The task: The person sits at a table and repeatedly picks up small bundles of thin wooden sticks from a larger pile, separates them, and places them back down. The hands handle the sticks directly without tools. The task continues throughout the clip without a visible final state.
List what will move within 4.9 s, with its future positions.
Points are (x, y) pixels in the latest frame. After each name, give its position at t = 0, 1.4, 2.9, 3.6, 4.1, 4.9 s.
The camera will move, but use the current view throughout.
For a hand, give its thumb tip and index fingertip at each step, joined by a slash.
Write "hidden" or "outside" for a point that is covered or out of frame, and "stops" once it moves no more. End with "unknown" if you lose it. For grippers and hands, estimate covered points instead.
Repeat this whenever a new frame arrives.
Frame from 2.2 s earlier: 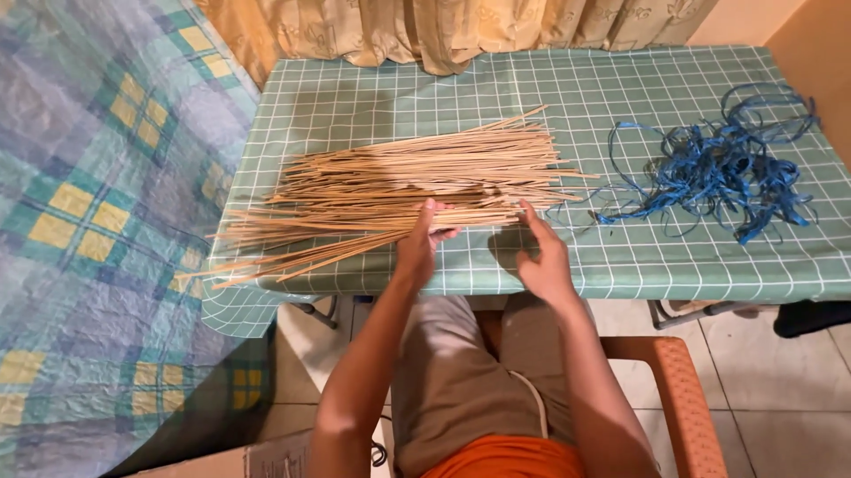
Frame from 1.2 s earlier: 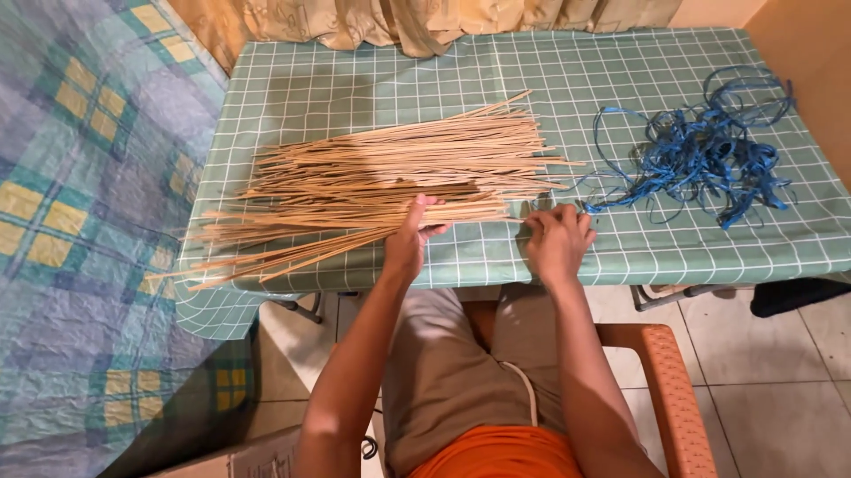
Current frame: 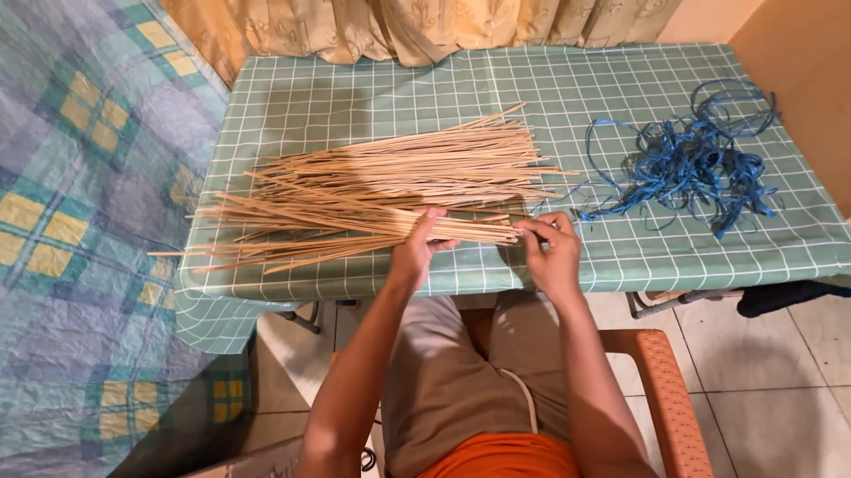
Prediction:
small bundle of thin wooden sticks: (362, 230) (357, 227) (348, 227) (370, 247) (375, 247) (348, 231)
left hand: (434, 217)/(443, 215) (414, 207)/(416, 188) (403, 202)/(421, 210) (444, 211)/(457, 217) (429, 218)/(422, 195) (387, 208)/(393, 188)
right hand: (523, 229)/(517, 225) (527, 192)/(526, 190) (528, 224)/(536, 185) (498, 197)/(508, 176) (549, 207)/(516, 208) (502, 224)/(493, 197)

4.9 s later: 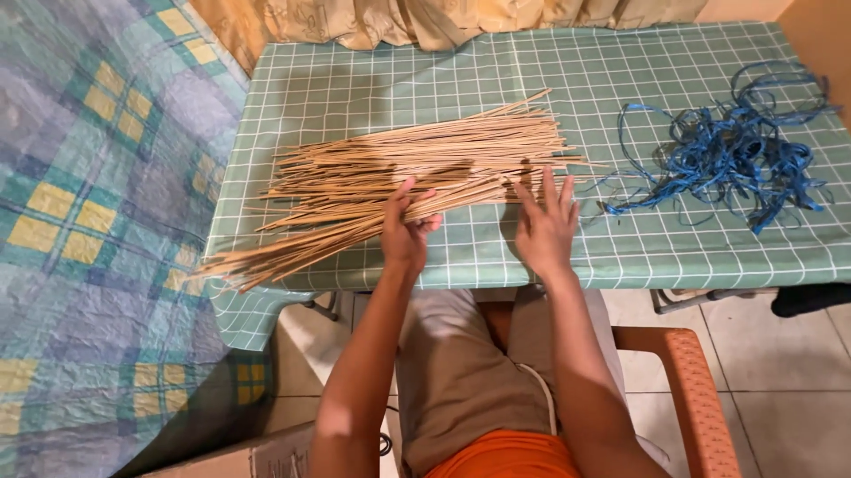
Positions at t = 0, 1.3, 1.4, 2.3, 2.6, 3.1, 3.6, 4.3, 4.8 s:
small bundle of thin wooden sticks: (366, 223) (380, 228) (383, 225) (370, 231) (379, 232) (392, 251) (387, 239) (367, 224) (371, 222)
left hand: (405, 200)/(411, 180) (447, 202)/(464, 188) (454, 205)/(469, 193) (436, 198)/(447, 184) (452, 209)/(466, 195) (477, 230)/(501, 246) (472, 226)/(486, 212) (445, 217)/(453, 187) (450, 217)/(461, 191)
right hand: (523, 217)/(514, 189) (553, 211)/(524, 212) (548, 201)/(533, 197) (534, 229)/(569, 168) (535, 198)/(529, 175) (586, 215)/(558, 215) (569, 207)/(546, 192) (529, 235)/(519, 195) (549, 218)/(544, 197)

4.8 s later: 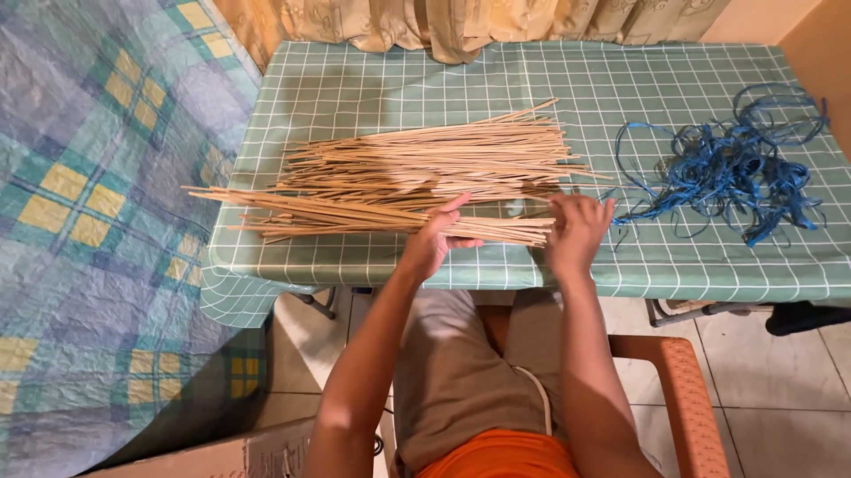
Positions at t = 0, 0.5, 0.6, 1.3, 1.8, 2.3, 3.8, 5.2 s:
small bundle of thin wooden sticks: (380, 218) (380, 219) (381, 219) (379, 227) (378, 223) (382, 224) (373, 221) (407, 254)
left hand: (458, 216)/(469, 192) (455, 203)/(464, 185) (451, 205)/(470, 202) (448, 202)/(462, 197) (439, 200)/(454, 195) (439, 206)/(456, 202) (432, 197)/(441, 186) (496, 228)/(514, 250)
right hand: (553, 224)/(549, 202) (566, 210)/(551, 206) (551, 209)/(539, 207) (563, 205)/(578, 176) (532, 229)/(529, 214) (544, 227)/(540, 220) (564, 211)/(565, 183) (606, 219)/(576, 226)

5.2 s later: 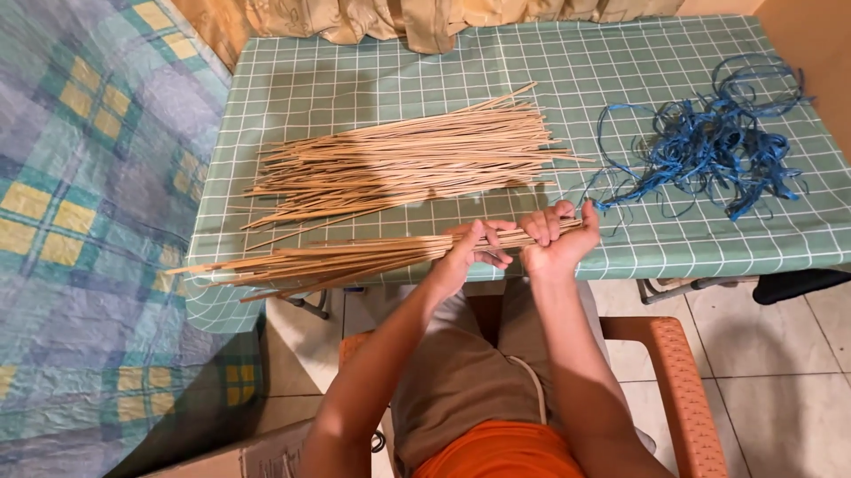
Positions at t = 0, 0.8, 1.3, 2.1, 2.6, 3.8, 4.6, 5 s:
small bundle of thin wooden sticks: (392, 252) (392, 241) (393, 243) (376, 237) (361, 231) (361, 230) stops
left hand: (481, 221)/(501, 242) (487, 233)/(493, 219) (473, 221)/(484, 204) (408, 210)/(478, 194) (374, 202)/(436, 180) (400, 201)/(450, 183) (418, 190)/(425, 171) (426, 195)/(422, 170)
right hand: (592, 204)/(562, 213) (582, 213)/(558, 218) (579, 212)/(557, 217) (563, 211)/(544, 212) (538, 173)/(535, 170) (533, 207)/(517, 201) (528, 192)/(533, 177) (537, 210)/(527, 192)

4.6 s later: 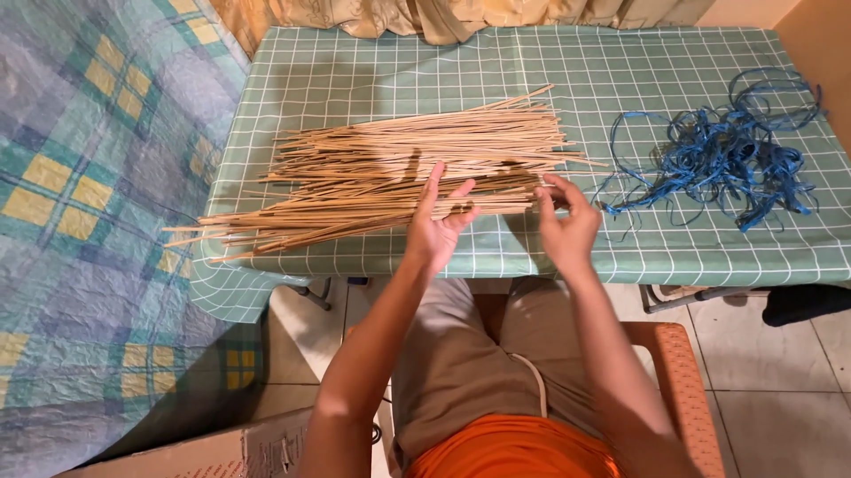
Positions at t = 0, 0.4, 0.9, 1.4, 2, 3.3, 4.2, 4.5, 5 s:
small bundle of thin wooden sticks: (367, 216) (368, 215) (359, 213) (364, 211) (364, 210) (359, 215) (409, 230) (412, 235) (414, 235)
single thin wooden stick: hidden hidden hidden (460, 111) (454, 130) hidden hidden hidden hidden
left hand: (430, 183)/(438, 166) (437, 189)/(435, 164) (431, 193)/(425, 166) (430, 184)/(434, 166) (449, 189)/(452, 170) (422, 185)/(421, 170) (479, 213)/(489, 202) (497, 219)/(504, 214) (493, 218)/(503, 217)
right hand: (539, 191)/(545, 177) (546, 210)/(538, 191) (531, 186)/(534, 186) (572, 181)/(566, 181) (556, 202)/(549, 200) (571, 203)/(557, 185) (616, 210)/(555, 200) (613, 219)/(565, 202) (617, 220)/(569, 202)

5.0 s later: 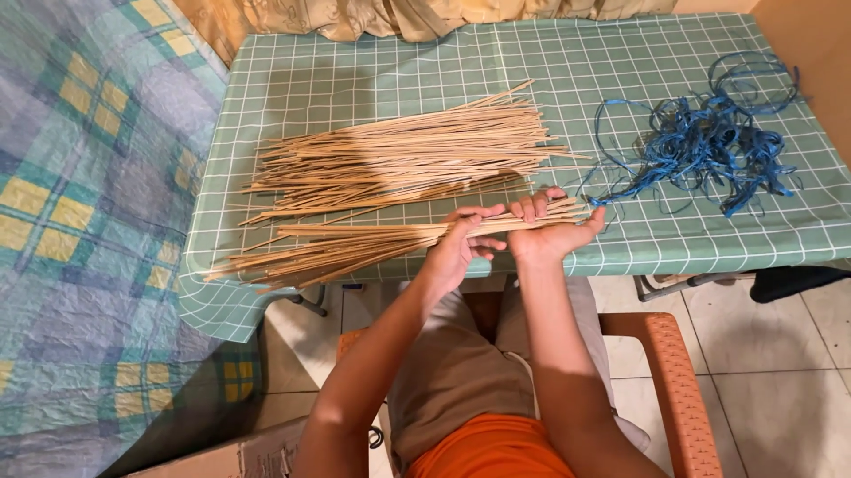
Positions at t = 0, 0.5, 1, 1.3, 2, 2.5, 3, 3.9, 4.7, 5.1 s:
small bundle of thin wooden sticks: (402, 238) (403, 237) (400, 234) (397, 233) (391, 221) (367, 215) stops
left hand: (479, 217)/(489, 215) (476, 216)/(490, 216) (474, 216)/(486, 198) (475, 216)/(490, 206) (455, 206)/(456, 178) (426, 192)/(438, 178) (439, 202)/(447, 184) (432, 189)/(433, 171) stops
right hand: (603, 212)/(554, 196) (588, 201)/(562, 200) (584, 208)/(560, 205) (583, 210)/(560, 205) (573, 203)/(543, 195) (534, 176)/(538, 166) (523, 165)/(521, 163) (550, 131)/(542, 131) (548, 192)/(522, 196) (565, 198)/(575, 159)

